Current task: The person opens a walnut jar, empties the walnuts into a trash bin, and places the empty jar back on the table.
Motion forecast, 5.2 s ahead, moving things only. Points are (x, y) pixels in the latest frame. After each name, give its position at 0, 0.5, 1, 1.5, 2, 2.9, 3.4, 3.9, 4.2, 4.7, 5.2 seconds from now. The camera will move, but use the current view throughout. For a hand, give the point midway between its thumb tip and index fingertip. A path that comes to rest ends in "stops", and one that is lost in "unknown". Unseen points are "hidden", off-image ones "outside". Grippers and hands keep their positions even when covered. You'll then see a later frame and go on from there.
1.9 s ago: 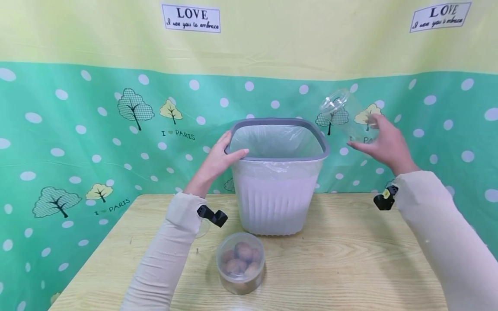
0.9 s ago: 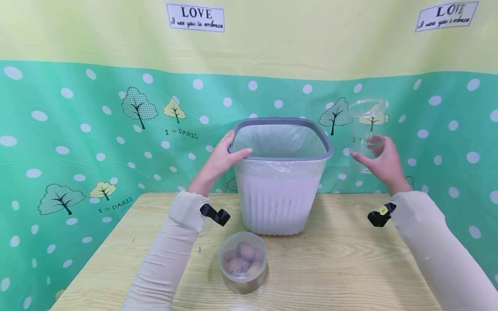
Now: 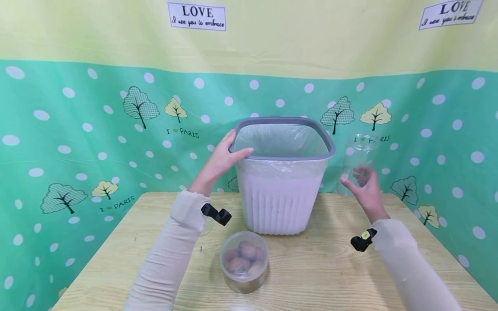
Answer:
tall empty clear plastic jar: (358, 165) (352, 182) (348, 193) (349, 198) stops
right hand: (352, 173) (348, 190) (346, 199) (347, 204) (348, 205) (360, 200) (364, 209) (337, 227) (314, 240) (290, 250) (276, 251)

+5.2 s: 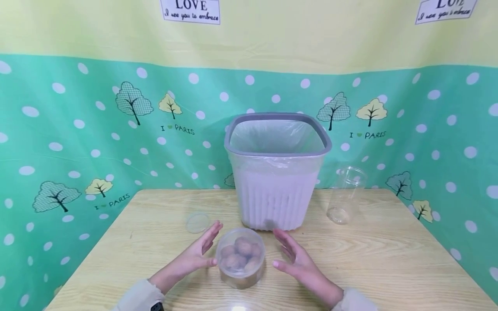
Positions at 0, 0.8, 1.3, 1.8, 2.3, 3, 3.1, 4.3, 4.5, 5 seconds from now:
clear jar of walnuts: (241, 261) (241, 260) (240, 260) (240, 260) (240, 259) (247, 256) (249, 256) (262, 244) (263, 243) (265, 237)
wide translucent walnut jar lid: (240, 252) (241, 252) (240, 252) (240, 252) (240, 252) (248, 247) (250, 247) (265, 233) (267, 232) (270, 227)
left hand: (215, 241) (222, 250) (225, 254) (226, 257) (227, 257) (234, 253) (235, 252) (252, 240) (254, 238) (258, 232)
right hand: (272, 247) (257, 244) (251, 246) (248, 251) (246, 252) (255, 247) (257, 247) (275, 235) (277, 232) (279, 227)

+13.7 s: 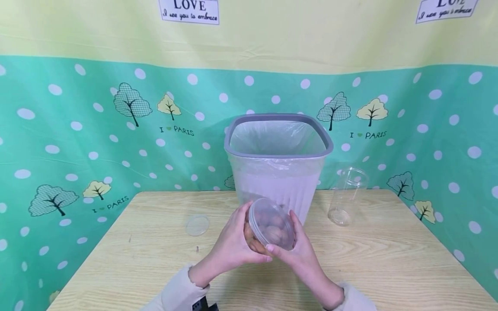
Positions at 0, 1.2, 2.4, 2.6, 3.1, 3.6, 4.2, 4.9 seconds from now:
clear jar of walnuts: (268, 232) (268, 238) (267, 244) (268, 245) (267, 245) (263, 235) stops
wide translucent walnut jar lid: (272, 225) (274, 229) (273, 234) (274, 235) (272, 234) (268, 225) stops

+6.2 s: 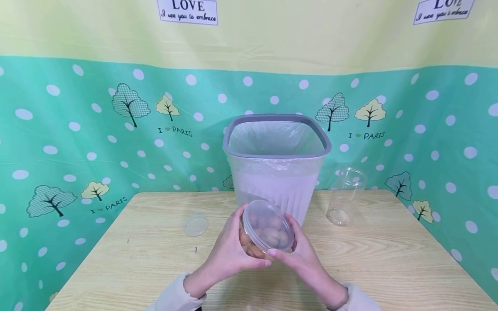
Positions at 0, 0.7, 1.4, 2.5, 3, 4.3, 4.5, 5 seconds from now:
clear jar of walnuts: (264, 237) (264, 238) (264, 242) (265, 251) (264, 258) (261, 239) stops
wide translucent walnut jar lid: (268, 226) (270, 229) (269, 231) (270, 240) (270, 246) (266, 227) stops
left hand: (257, 234) (258, 235) (257, 238) (256, 245) (254, 249) (253, 234) stops
right hand: (275, 233) (276, 233) (278, 234) (280, 239) (281, 242) (280, 228) (278, 230) (274, 235)

